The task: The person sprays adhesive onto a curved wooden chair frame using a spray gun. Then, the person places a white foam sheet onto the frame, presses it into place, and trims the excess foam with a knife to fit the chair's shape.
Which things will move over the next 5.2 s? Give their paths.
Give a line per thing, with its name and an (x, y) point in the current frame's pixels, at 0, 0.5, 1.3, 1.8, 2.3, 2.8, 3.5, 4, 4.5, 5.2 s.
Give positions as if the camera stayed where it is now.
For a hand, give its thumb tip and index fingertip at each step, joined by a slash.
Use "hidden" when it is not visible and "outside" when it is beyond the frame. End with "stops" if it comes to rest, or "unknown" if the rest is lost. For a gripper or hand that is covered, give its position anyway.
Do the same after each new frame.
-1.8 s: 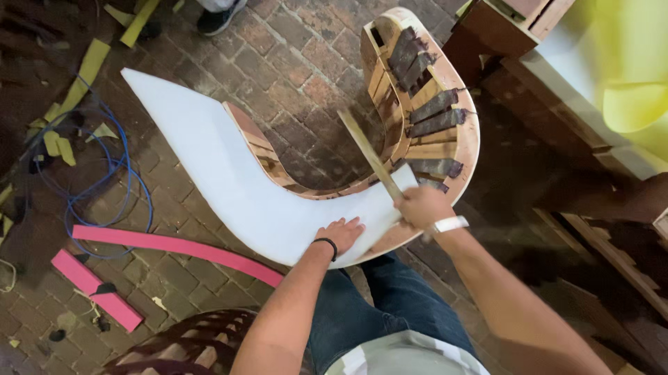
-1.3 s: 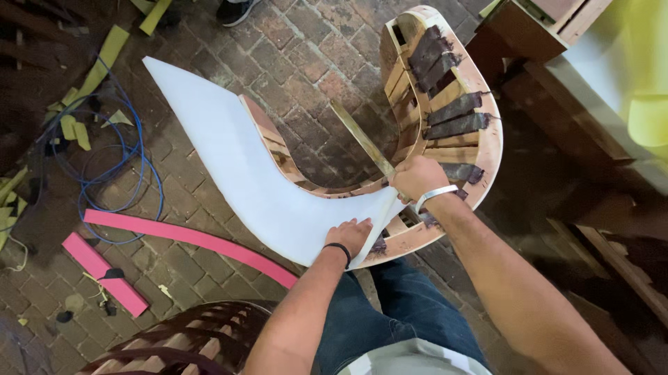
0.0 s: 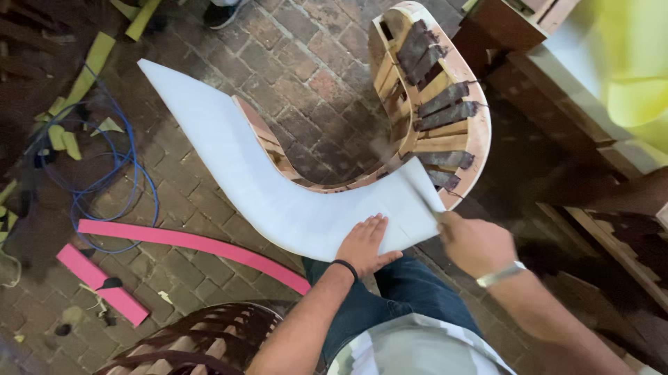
long knife blade: (420, 187) (395, 217) (400, 235) (436, 277) (486, 277) (428, 141) (536, 56) (616, 210) (565, 246) (506, 218)
small white foam offcut: hidden hidden hidden hidden hidden (407, 191) (475, 57) (579, 163) (545, 170) (410, 138)
left hand: (399, 256)/(383, 219) (399, 255)/(383, 218) (396, 250)/(380, 219) (393, 249)/(378, 220) (391, 246)/(375, 217) (395, 255)/(376, 221) (396, 250)/(378, 215) (386, 250)/(375, 216) (305, 217)/(297, 205) (248, 135)/(241, 121)
right hand: (439, 231)/(440, 223) (416, 233)/(416, 235) (425, 267)/(425, 262) (471, 335)/(470, 317) (519, 313)/(522, 295) (423, 167)/(425, 168) (508, 129)/(530, 91) (583, 202)/(607, 202) (550, 227)/(571, 223) (429, 187)/(450, 174)

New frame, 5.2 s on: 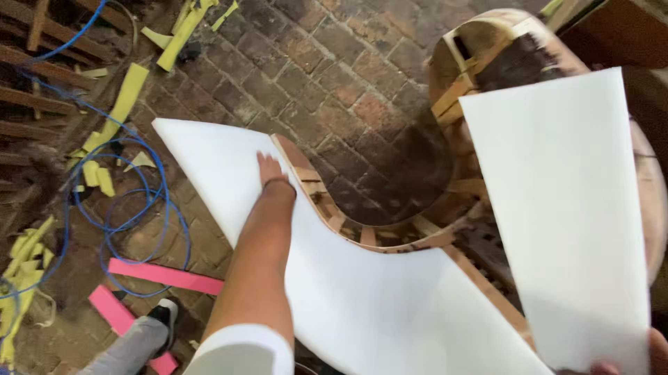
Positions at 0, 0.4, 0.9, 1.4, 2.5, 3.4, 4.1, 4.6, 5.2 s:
small white foam offcut: (564, 224) (544, 232) (613, 280) outside outside outside hidden hidden hidden
left hand: (293, 180)/(285, 163) (348, 257)/(332, 235) (489, 337)/(459, 302) (483, 322)/(463, 301) outside/(658, 143) outside outside outside outside
right hand: (623, 324)/(664, 304) outside/(646, 350) outside outside outside outside outside outside outside

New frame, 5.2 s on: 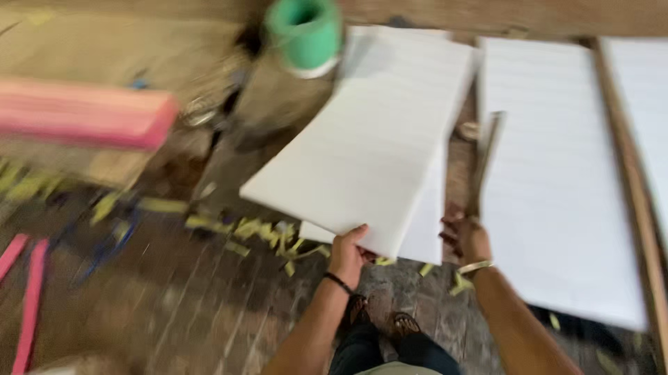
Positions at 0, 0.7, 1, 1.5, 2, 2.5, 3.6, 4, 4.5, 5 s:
long knife blade: (485, 165) (282, 249) outside outside outside outside outside outside outside outside
long white foam sheet: (371, 141) (223, 340) outside outside outside outside outside outside outside outside
left hand: (360, 226)/(366, 227) outside outside outside outside outside outside outside outside outside
right hand: (460, 219)/(451, 212) (295, 321)/(281, 305) outside outside outside outside outside outside outside outside

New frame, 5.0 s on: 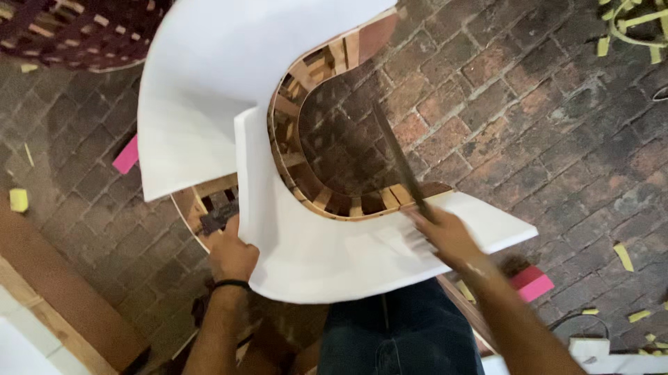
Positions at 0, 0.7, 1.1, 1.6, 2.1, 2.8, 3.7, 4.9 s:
long knife blade: (401, 161) (325, 177) (298, 182) (312, 210) (302, 202) (277, 169) hidden (508, 146)
long white foam sheet: (334, 260) (364, 249) (335, 252) (326, 266) (317, 254) (301, 251) (296, 257) (306, 239)
left hand: (244, 246)/(240, 214) (243, 230)/(243, 201) (235, 226)/(214, 195) (220, 201)/(200, 162) (202, 209)/(192, 166) (201, 201)/(173, 170) (272, 253)/(274, 230) (394, 277)/(399, 229)
right hand: (414, 218)/(406, 218) (313, 201)/(315, 203) (303, 215)/(304, 214) (325, 232)/(322, 224) (312, 217)/(316, 212) (276, 192)/(281, 184) (330, 219)/(328, 213) (462, 206)/(467, 187)

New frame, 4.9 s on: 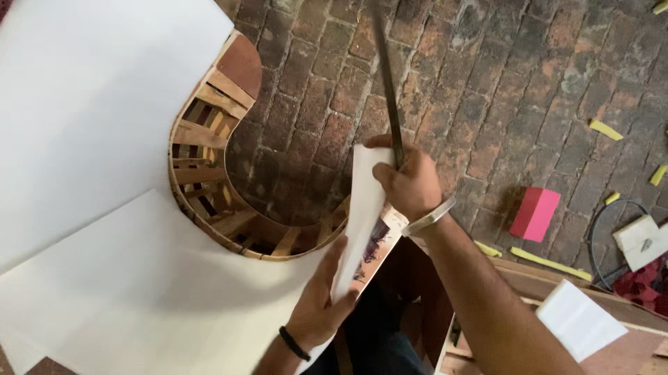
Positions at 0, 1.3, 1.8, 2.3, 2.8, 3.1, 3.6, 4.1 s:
long knife blade: (388, 83) (486, 84) (458, 98) (377, 128) (396, 129) (398, 127) (473, 119) (419, 288)
long white foam sheet: (224, 318) (248, 289) (250, 299) (258, 288) (255, 293) (237, 308) (273, 314) (218, 322)
left hand: (362, 298)/(343, 238) (359, 218)/(354, 215) (374, 213)/(373, 206) (372, 201)/(374, 196) (396, 187)/(397, 181) (349, 242)/(346, 232) (314, 284)/(316, 271) (294, 302)/(299, 285)
right hand: (386, 174)/(380, 151) (441, 180)/(439, 174) (447, 167)/(448, 169) (403, 172)/(406, 169) (413, 178)/(425, 182) (416, 174)/(425, 180) (438, 175)/(433, 181) (372, 316)/(366, 309)

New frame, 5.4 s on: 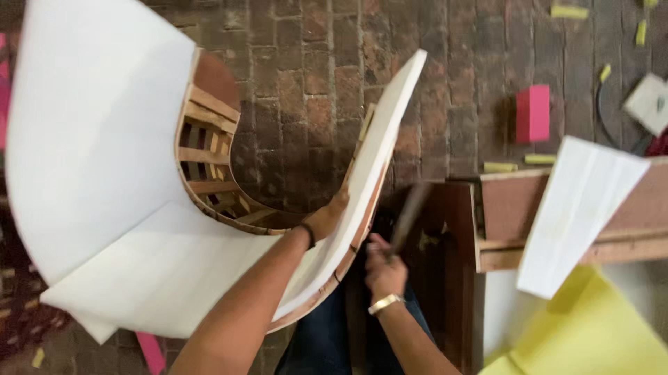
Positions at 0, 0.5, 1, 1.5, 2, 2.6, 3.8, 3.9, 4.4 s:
long knife blade: (407, 219) (193, 140) (237, 199) (241, 226) (234, 224) (224, 220) (168, 236) (158, 253) (109, 291)
long white foam sheet: (245, 271) (291, 264) (286, 268) (304, 273) (298, 263) (270, 257) (291, 273) (290, 267) (252, 275)
left hand: (349, 203)/(346, 191) (238, 283)/(231, 264) (151, 254)/(151, 216) (176, 247)/(181, 220) (251, 255)/(253, 230) (173, 234)/(187, 222) (190, 233)/(205, 227) (190, 232)/(206, 225) (157, 260)/(177, 252)
right hand: (378, 245)/(378, 237) (221, 208)/(213, 208) (247, 233)/(249, 233) (239, 237)/(249, 245) (232, 250)/(236, 226) (224, 247)/(233, 244) (152, 265)/(166, 261) (147, 281)/(160, 275) (92, 322)/(111, 314)

